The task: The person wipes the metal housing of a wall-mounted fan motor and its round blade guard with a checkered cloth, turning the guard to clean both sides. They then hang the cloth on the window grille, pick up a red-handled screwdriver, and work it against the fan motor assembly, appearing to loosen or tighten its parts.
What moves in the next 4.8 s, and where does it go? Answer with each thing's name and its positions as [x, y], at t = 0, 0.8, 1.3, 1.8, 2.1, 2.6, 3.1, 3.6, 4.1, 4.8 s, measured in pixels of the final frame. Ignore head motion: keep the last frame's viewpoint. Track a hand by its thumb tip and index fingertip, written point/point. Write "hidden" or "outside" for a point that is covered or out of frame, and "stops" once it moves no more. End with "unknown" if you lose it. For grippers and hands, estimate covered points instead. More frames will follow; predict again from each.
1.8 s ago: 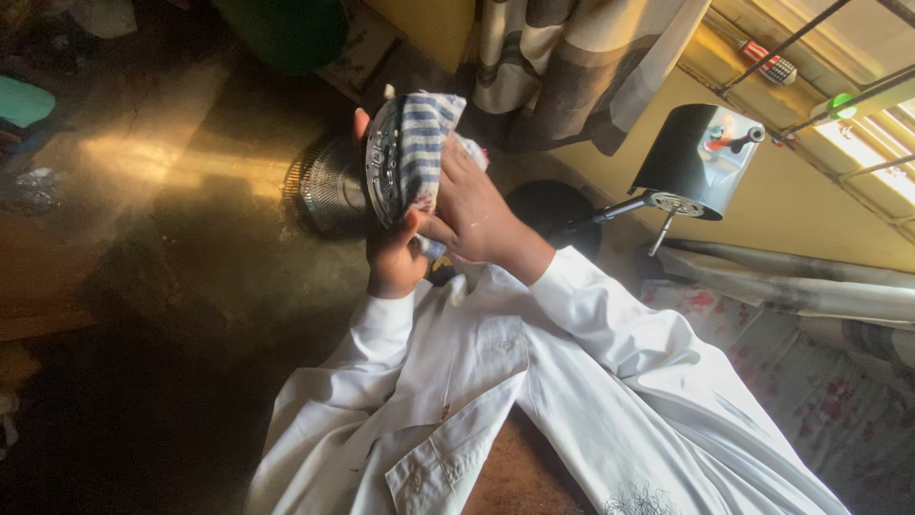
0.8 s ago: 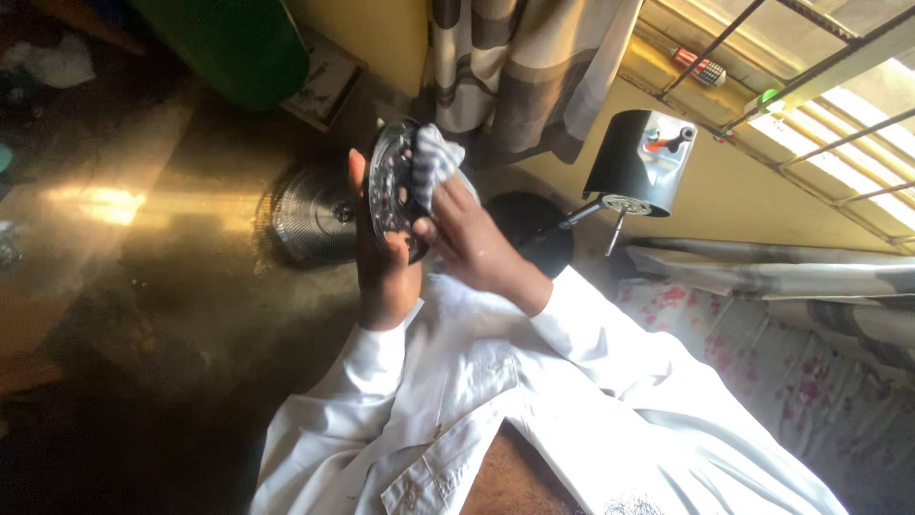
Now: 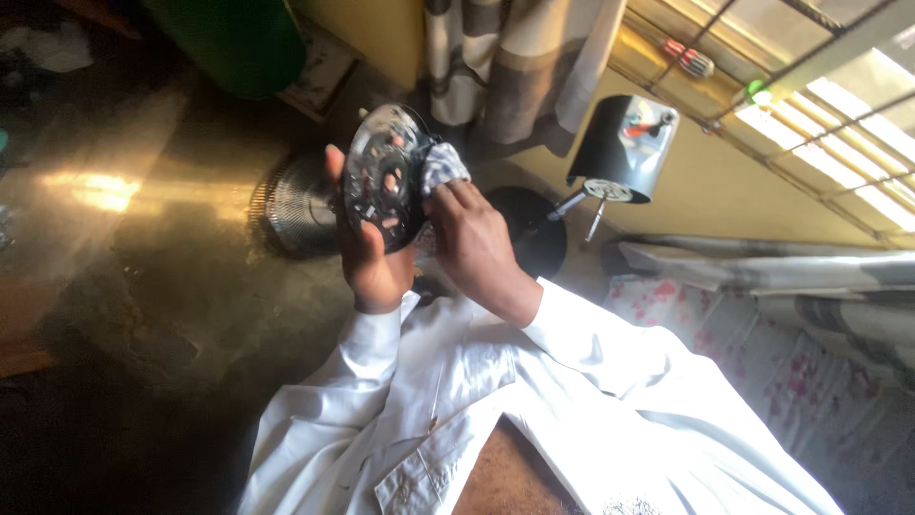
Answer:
round black perforated fan motor cover: [390, 177] [408, 157] [425, 164] [422, 188] [396, 182] [372, 178] [368, 181] [392, 185] [414, 195] [398, 216]
blue and white checkered cloth: [443, 170] [432, 209] [407, 172] [415, 179] [432, 172] [420, 233] [429, 208] [518, 212] [386, 210] [409, 192]
left hand: [368, 238]/[339, 149] [329, 188]/[366, 134] [337, 208]/[401, 150] [356, 221]/[388, 143] [355, 229]/[347, 149] [350, 215]/[352, 155] [320, 219]/[341, 165] [344, 220]/[393, 178] [332, 221]/[382, 175] [417, 254]/[414, 219]
right hand: [433, 219]/[433, 209] [414, 261]/[400, 227] [389, 227]/[395, 186] [401, 212]/[406, 186] [424, 177]/[435, 138] [437, 246]/[431, 208] [446, 247]/[428, 210] [544, 242]/[578, 173] [406, 237]/[392, 210] [417, 230]/[416, 181]

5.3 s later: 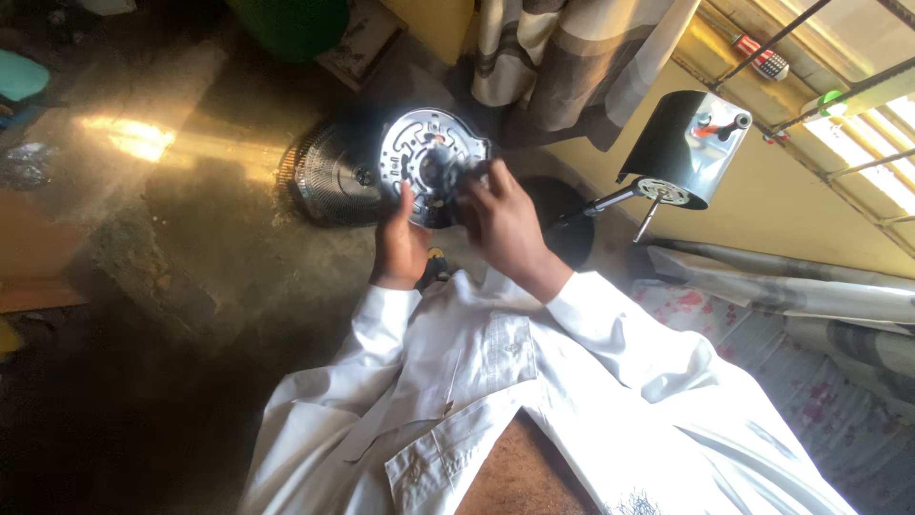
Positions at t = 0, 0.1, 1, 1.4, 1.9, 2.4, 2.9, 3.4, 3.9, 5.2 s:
round black perforated fan motor cover: [430, 166] [449, 170] [445, 162] [453, 157] [470, 157] [440, 159] [484, 134] [487, 140] [517, 162] [442, 155]
blue and white checkered cloth: [457, 175] [452, 197] [482, 196] [477, 162] [503, 198] [548, 194] [436, 191] [434, 173] [445, 185] [452, 110]
left hand: [406, 182]/[419, 153] [396, 183]/[431, 161] [398, 186]/[423, 142] [405, 188]/[448, 158] [434, 194]/[443, 150] [424, 195]/[409, 154] [396, 174]/[445, 141] [476, 230]/[482, 180] [488, 237]/[498, 196] [387, 172]/[434, 131]
right hand: [468, 215]/[458, 197] [458, 230]/[446, 207] [487, 196]/[485, 154] [469, 215]/[478, 168] [491, 215]/[510, 179] [538, 168]/[558, 139] [442, 218]/[444, 173] [448, 205]/[430, 179] [449, 201]/[471, 186] [441, 148]/[436, 101]

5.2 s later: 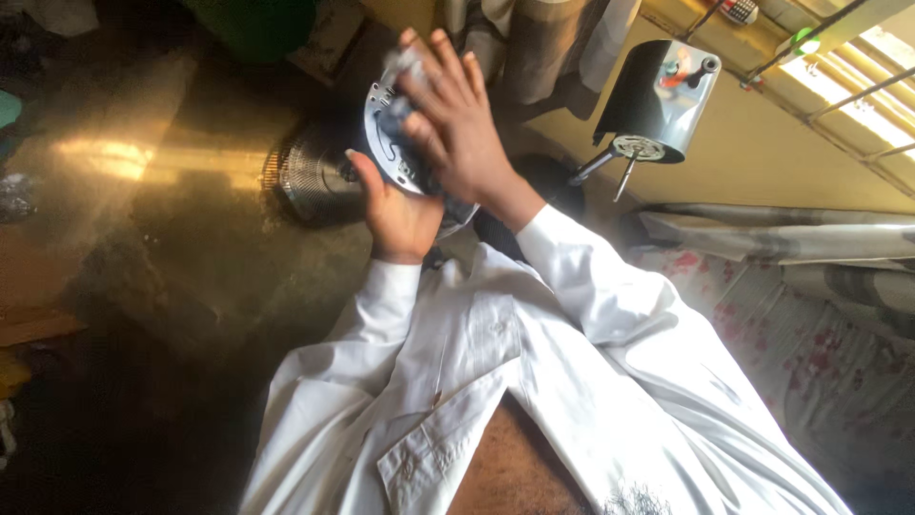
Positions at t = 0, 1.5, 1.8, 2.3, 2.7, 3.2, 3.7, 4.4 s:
round black perforated fan motor cover: [407, 137] [447, 125] [466, 141] [465, 159] [467, 165] [471, 172] [465, 163] [456, 180]
blue and white checkered cloth: [409, 89] [503, 163] [548, 93] [458, 108] [442, 82] [525, 91] [449, 88] [446, 103]
left hand: [351, 161]/[397, 113] [386, 138]/[433, 94] [427, 149]/[457, 110] [409, 154]/[461, 129] [434, 157]/[461, 139] [471, 194]/[469, 156] [473, 208]/[476, 180] [452, 211]/[466, 175]
right hand: [401, 129]/[392, 81] [501, 141]/[521, 100] [559, 69]/[627, 9] [443, 140]/[451, 92] [443, 95]/[458, 95] [423, 159]/[452, 144] [415, 115]/[434, 96] [457, 84]/[476, 110]

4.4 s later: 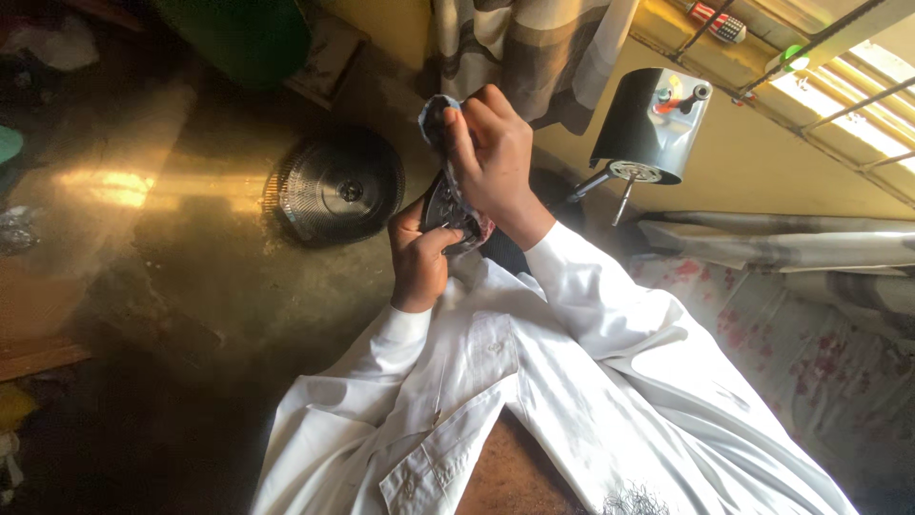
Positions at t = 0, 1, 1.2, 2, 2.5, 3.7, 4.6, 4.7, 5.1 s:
round black perforated fan motor cover: [455, 203] [444, 189] [452, 186] [449, 171] [487, 184] [386, 161] [455, 197] [455, 211] [437, 180]
blue and white checkered cloth: [442, 132] [521, 149] [473, 142] [503, 166] [488, 122] [450, 197] [426, 202] [445, 159] [478, 224]
left hand: [452, 233]/[464, 198] [462, 206]/[463, 205] [447, 205]/[452, 197] [405, 215]/[411, 169] [471, 231]/[481, 204] [314, 178]/[385, 127] [383, 189]/[436, 153] [405, 189]/[445, 166] [423, 210]/[407, 137]
right hand: [452, 114]/[471, 136] [467, 171]/[471, 155] [467, 121]/[482, 133] [494, 134]/[490, 128] [481, 123]/[483, 118] [453, 233]/[442, 192] [462, 246]/[433, 224] [462, 222]/[436, 195] [480, 188]/[485, 139]

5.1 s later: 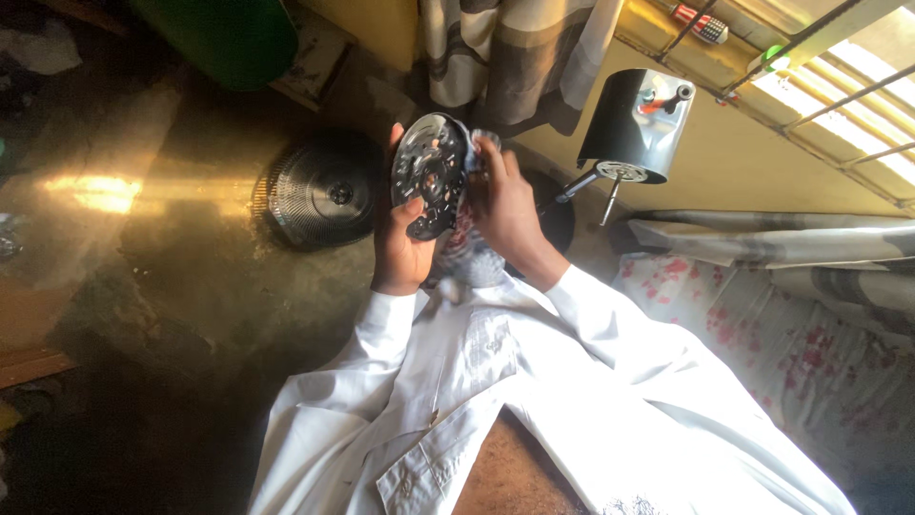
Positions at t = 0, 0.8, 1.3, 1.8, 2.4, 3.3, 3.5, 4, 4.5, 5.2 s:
round black perforated fan motor cover: [430, 176] [464, 183] [449, 171] [427, 189] [403, 168] [414, 172] [405, 172] [421, 173] [383, 164] [441, 176]
blue and white checkered cloth: [472, 222] [462, 153] [433, 174] [429, 156] [440, 159] [460, 245] [458, 197] [459, 170] [470, 184] [477, 151]
left hand: [416, 206]/[399, 134] [395, 180]/[447, 144] [376, 183]/[410, 129] [390, 187]/[403, 133] [350, 184]/[363, 125] [380, 195]/[382, 133] [356, 189]/[362, 128] [395, 200]/[387, 131] [329, 178]/[331, 127] [388, 172]/[424, 138]
right hand: [474, 185]/[478, 135] [457, 207]/[434, 173] [437, 211]/[425, 183] [447, 204]/[418, 161] [446, 219]/[418, 168] [446, 211]/[422, 176] [465, 193]/[465, 137] [460, 172]/[450, 126] [507, 170]/[510, 118] [504, 134]/[525, 99]

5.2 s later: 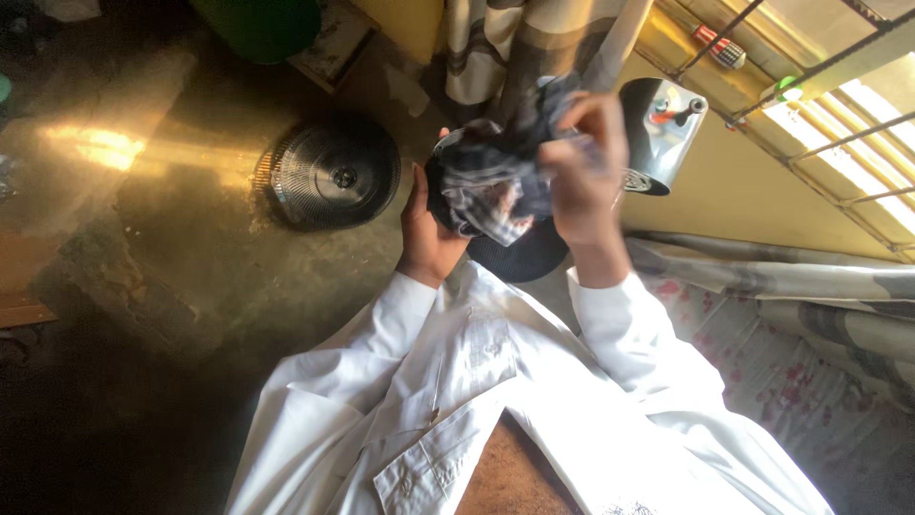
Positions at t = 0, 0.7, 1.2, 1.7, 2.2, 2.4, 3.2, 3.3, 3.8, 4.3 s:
round black perforated fan motor cover: [465, 179] [429, 152] [418, 150] [443, 149] [436, 150] [462, 168] [462, 136] [455, 137] [456, 134] [437, 154]
blue and white checkered cloth: [508, 160] [454, 164] [449, 167] [449, 168] [467, 177] [457, 173] [509, 198] [508, 203] [427, 151] [440, 88]
left hand: [413, 169]/[451, 139] [379, 149]/[403, 108] [364, 154]/[380, 106] [381, 151]/[410, 105] [398, 165]/[400, 107] [412, 166]/[466, 145] [407, 163]/[410, 129] [412, 162]/[418, 129] [416, 171]/[430, 139] [437, 195]/[437, 156]
right hand: [538, 148]/[561, 115] [452, 218]/[436, 187] [451, 225]/[431, 183] [453, 222]/[429, 191] [471, 224]/[453, 188] [457, 238]/[451, 188] [495, 160]/[522, 120] [486, 162]/[508, 121] [452, 207]/[428, 181] [423, 152]/[412, 105]

